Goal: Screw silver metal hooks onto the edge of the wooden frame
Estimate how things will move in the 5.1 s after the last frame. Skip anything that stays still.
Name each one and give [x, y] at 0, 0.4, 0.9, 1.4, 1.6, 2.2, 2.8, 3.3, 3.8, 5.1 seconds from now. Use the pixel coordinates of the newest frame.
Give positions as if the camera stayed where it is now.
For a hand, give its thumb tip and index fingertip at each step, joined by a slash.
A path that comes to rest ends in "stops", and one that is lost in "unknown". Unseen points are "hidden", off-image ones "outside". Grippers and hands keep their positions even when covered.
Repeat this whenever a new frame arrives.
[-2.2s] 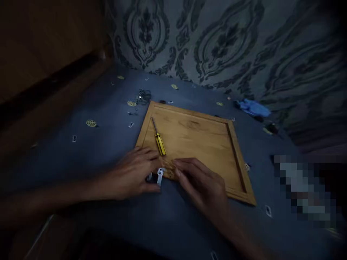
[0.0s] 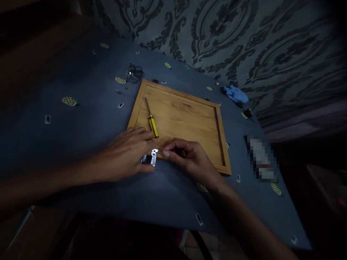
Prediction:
yellow and black screwdriver: [153, 123] [153, 123] [153, 123] [153, 123] [153, 123] [153, 123] [165, 119] [203, 124] [211, 144] [197, 150]
right hand: [161, 152]/[163, 155] [154, 152]/[159, 154] [155, 152]/[158, 155] [150, 152]/[157, 154] [150, 151]/[157, 155] [161, 146]/[163, 149] [173, 127]/[174, 126] [194, 123]/[211, 122] [219, 139]/[219, 136] [189, 147]/[204, 142]

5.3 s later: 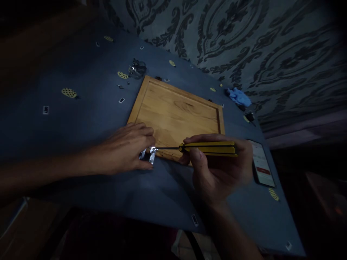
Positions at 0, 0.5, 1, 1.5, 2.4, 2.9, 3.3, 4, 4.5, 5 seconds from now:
yellow and black screwdriver: [198, 148] [194, 147] [183, 130] [186, 136] [195, 136] [191, 136] [184, 136] [185, 133] [190, 130] [187, 134]
right hand: [188, 146]/[206, 140] [179, 147]/[185, 138] [168, 134]/[175, 122] [166, 138]/[179, 135] [178, 130]/[186, 135] [171, 133]/[182, 134] [170, 140]/[172, 144] [171, 137]/[177, 136] [177, 132]/[185, 134] [171, 133]/[181, 134]

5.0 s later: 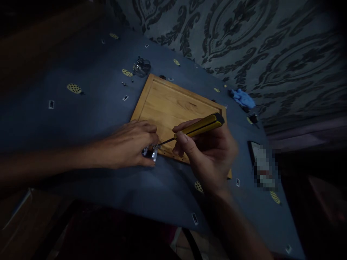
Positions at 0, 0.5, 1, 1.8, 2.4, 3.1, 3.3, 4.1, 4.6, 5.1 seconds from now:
yellow and black screwdriver: [192, 130] [193, 132] [192, 135] [194, 131] [192, 135] [207, 128] [200, 130] [195, 136] [196, 136] [197, 135]
right hand: [176, 129]/[185, 131] [170, 137]/[179, 133] [172, 137]/[177, 131] [176, 128]/[181, 130] [175, 136]/[182, 129] [193, 124]/[199, 129] [186, 125]/[192, 130] [175, 134]/[184, 134] stops

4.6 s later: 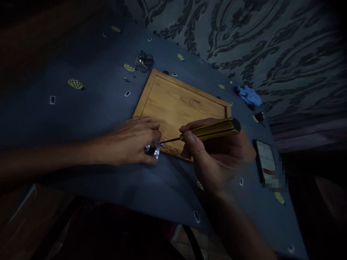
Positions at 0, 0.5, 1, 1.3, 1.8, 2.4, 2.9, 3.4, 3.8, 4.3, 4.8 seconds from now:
yellow and black screwdriver: [202, 134] [203, 133] [198, 131] [192, 128] [190, 122] [190, 127] [214, 125] [199, 126] [199, 130] [203, 124] [215, 121]
left hand: [155, 161]/[155, 147] [156, 161]/[155, 148] [156, 161]/[155, 148] [155, 160]/[155, 148] [155, 161]/[153, 149] [156, 162]/[154, 151] [156, 161]/[154, 149] [155, 162]/[155, 148] [155, 160]/[160, 144] [157, 158]/[165, 143] [157, 159]/[159, 145]
right hand: [179, 132]/[189, 131] [181, 131]/[190, 131] [181, 131]/[185, 118] [177, 130]/[180, 125] [176, 126]/[178, 116] [175, 129]/[180, 121] [199, 125]/[202, 116] [185, 127]/[189, 119] [177, 131]/[187, 128] [189, 126]/[187, 127] [207, 120]/[198, 117]

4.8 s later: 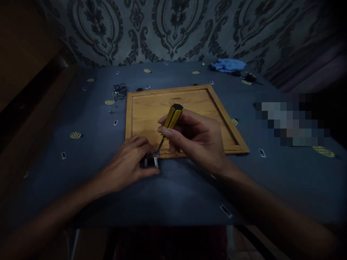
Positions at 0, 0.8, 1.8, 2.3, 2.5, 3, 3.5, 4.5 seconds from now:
yellow and black screwdriver: [169, 126] [164, 129] [152, 123] [156, 121] [158, 120] [162, 120] [165, 120] [170, 122]
right hand: [158, 129]/[158, 126] [149, 140]/[162, 135] [138, 134]/[156, 124] [143, 127]/[155, 124] [145, 125]/[158, 121] [155, 117]/[156, 117] [157, 116]/[164, 116] [160, 119]/[167, 119]

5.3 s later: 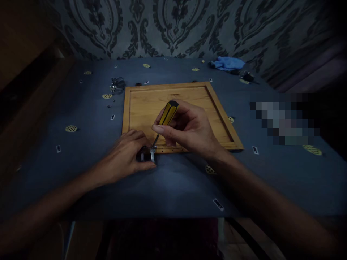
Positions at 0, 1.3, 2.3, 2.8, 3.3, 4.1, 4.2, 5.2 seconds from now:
yellow and black screwdriver: [164, 121] [171, 116] [167, 121] [165, 123] [150, 118] [143, 118] stops
right hand: [149, 131]/[161, 124] [154, 118]/[165, 116] [151, 125]/[161, 124] [150, 129]/[161, 128] [136, 123]/[145, 127] [126, 122]/[154, 124] [127, 124]/[154, 123] [130, 127]/[144, 126]

